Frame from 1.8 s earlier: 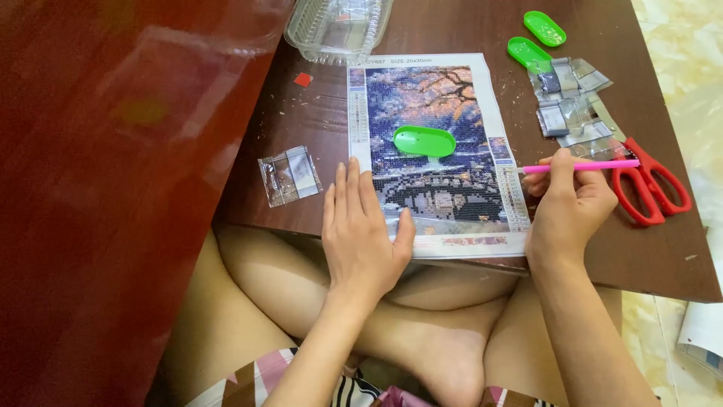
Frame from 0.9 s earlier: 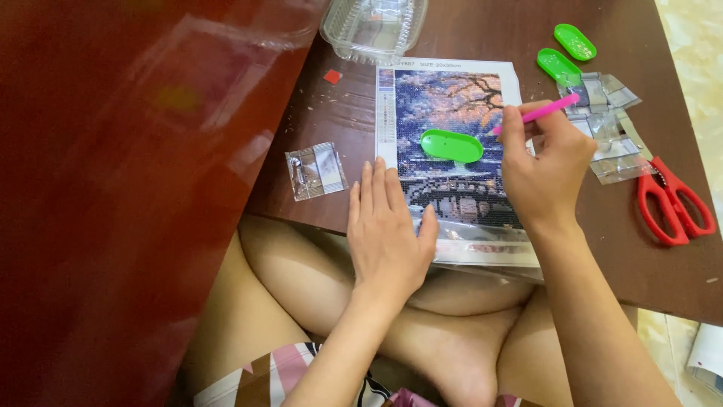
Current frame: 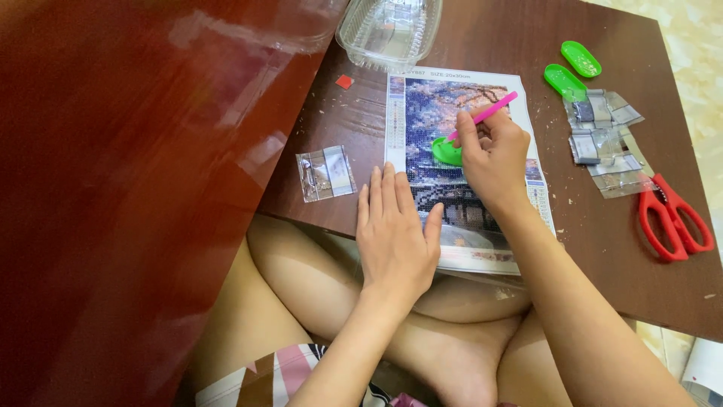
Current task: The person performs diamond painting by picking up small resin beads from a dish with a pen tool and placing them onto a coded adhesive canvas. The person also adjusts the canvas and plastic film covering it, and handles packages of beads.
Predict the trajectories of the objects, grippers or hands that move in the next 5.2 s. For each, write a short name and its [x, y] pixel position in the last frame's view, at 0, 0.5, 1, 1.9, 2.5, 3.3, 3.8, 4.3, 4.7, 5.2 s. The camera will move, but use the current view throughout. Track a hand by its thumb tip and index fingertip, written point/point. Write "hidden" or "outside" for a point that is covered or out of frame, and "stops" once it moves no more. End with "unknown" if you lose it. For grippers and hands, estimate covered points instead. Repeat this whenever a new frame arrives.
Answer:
pink applicator pen: [482, 116] [487, 117] [562, 174] [564, 189] [548, 188] [545, 188] [546, 186] [610, 197] [610, 198] [611, 206]
right hand: [464, 111]/[458, 124] [467, 110]/[461, 122] [538, 169]/[532, 170] [542, 175]/[529, 186] [524, 178]/[514, 188] [522, 178]/[511, 186] [524, 179]/[512, 187] [611, 181]/[591, 191] [604, 183]/[588, 189] [608, 189]/[584, 196]

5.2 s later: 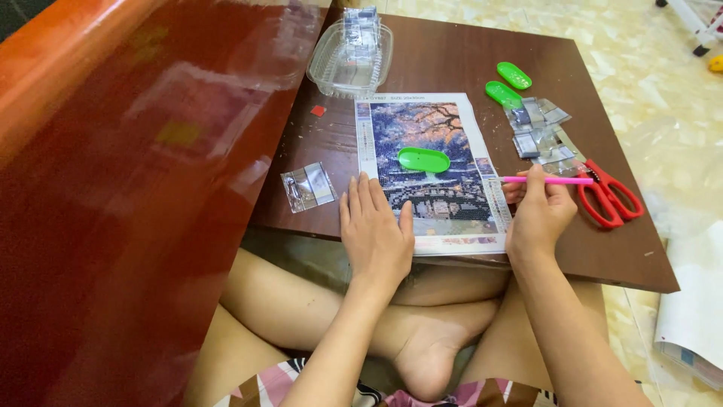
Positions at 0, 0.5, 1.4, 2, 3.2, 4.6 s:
left hand: [410, 201]/[375, 181] [408, 203]/[373, 182] [405, 201]/[374, 177] [405, 203]/[377, 176] [478, 289]/[475, 271] [502, 295]/[492, 264]
right hand: [539, 166]/[522, 175] [534, 168]/[517, 177] [547, 164]/[533, 168] [524, 175]/[535, 157] stops

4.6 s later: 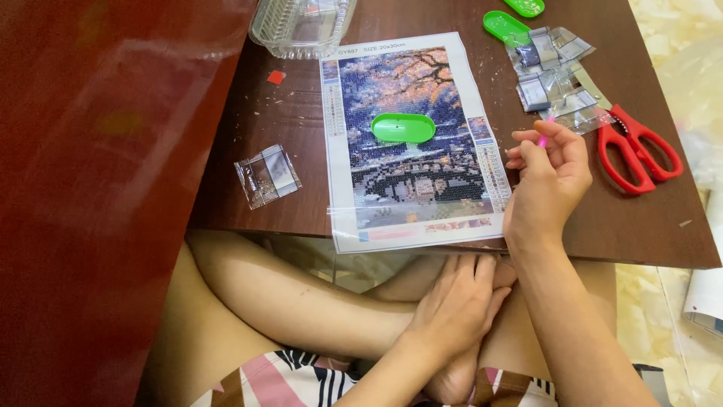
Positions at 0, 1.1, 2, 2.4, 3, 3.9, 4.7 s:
left hand: [504, 291]/[492, 255] [492, 293]/[473, 267] [491, 294]/[465, 265] [492, 296]/[476, 267] [492, 294]/[473, 256] [493, 296]/[481, 253] [409, 201]/[376, 162]
right hand: [528, 147]/[541, 125] [527, 146]/[538, 127] [521, 148]/[533, 128] stops

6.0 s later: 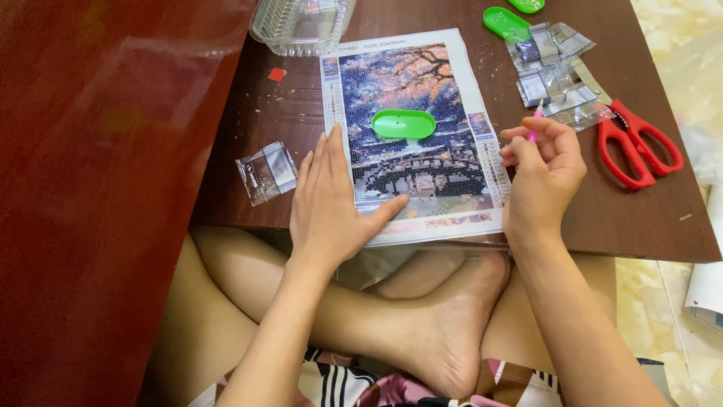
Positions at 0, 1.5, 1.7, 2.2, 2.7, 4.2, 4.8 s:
pink applicator pen: [534, 130] [531, 131] [531, 132] [523, 136] [510, 145] [496, 149] [496, 139]
left hand: [402, 201]/[332, 130] [398, 193]/[336, 136] [400, 193]/[337, 136] [405, 201]/[348, 143] [401, 206]/[344, 152] [382, 191]/[337, 156] [377, 186]/[338, 155]
right hand: [518, 144]/[529, 122] [517, 144]/[525, 123] [517, 145]/[526, 125] [508, 152]/[514, 132] [494, 162]/[499, 139] [481, 165]/[484, 144] [482, 154]/[483, 133]

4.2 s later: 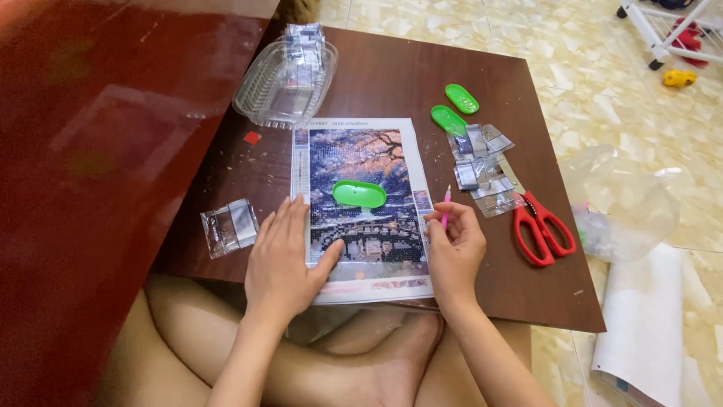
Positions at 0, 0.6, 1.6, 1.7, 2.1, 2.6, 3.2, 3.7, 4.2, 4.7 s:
pink applicator pen: [445, 213] [443, 204] [439, 203] [438, 203] [441, 203] [444, 202] [426, 200] stops
green oval bead tray: [359, 194] [359, 194] [359, 194] [359, 194] [359, 194] [359, 194] [359, 194] [358, 192] [457, 190] [398, 172]
left hand: [345, 242]/[307, 206] [342, 237]/[308, 205] [340, 234]/[308, 205] [339, 235]/[307, 205] [354, 252]/[313, 207] [361, 261]/[314, 203] [356, 258]/[309, 199] [354, 259]/[307, 202] [358, 258]/[310, 203] [363, 238]/[315, 196]
right hand: [432, 225]/[435, 207] [433, 216]/[434, 199] [431, 215]/[430, 197] [431, 215]/[431, 197] [430, 208]/[436, 192] [435, 207]/[439, 194] [417, 194]/[425, 184] [360, 209]/[373, 185] [452, 211]/[480, 190] [404, 183]/[418, 162]

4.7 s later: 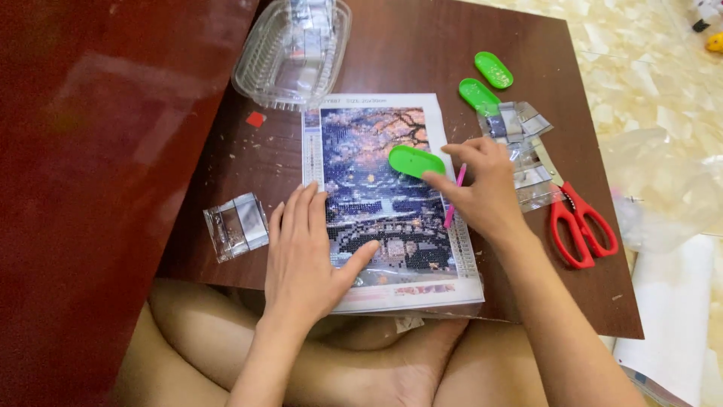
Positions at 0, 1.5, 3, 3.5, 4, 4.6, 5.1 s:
green oval bead tray: [417, 163] [414, 159] [632, 215] [546, 203] [478, 226] stops
bunch of clear bead packets: [504, 129] [504, 129] [504, 129] [504, 129] [504, 129] [494, 127] [472, 121]
left hand: [380, 246]/[326, 195] [377, 191]/[340, 158] [444, 193]/[414, 182] [439, 211]/[418, 198] [468, 190]/[457, 167] [498, 169]/[504, 141] [472, 156]/[468, 126]
right hand: [425, 178]/[443, 155] [420, 179]/[439, 160] [618, 223]/[660, 227] [539, 227]/[578, 216] [546, 181]/[551, 179] [521, 149]/[530, 152] [504, 153]/[523, 146]

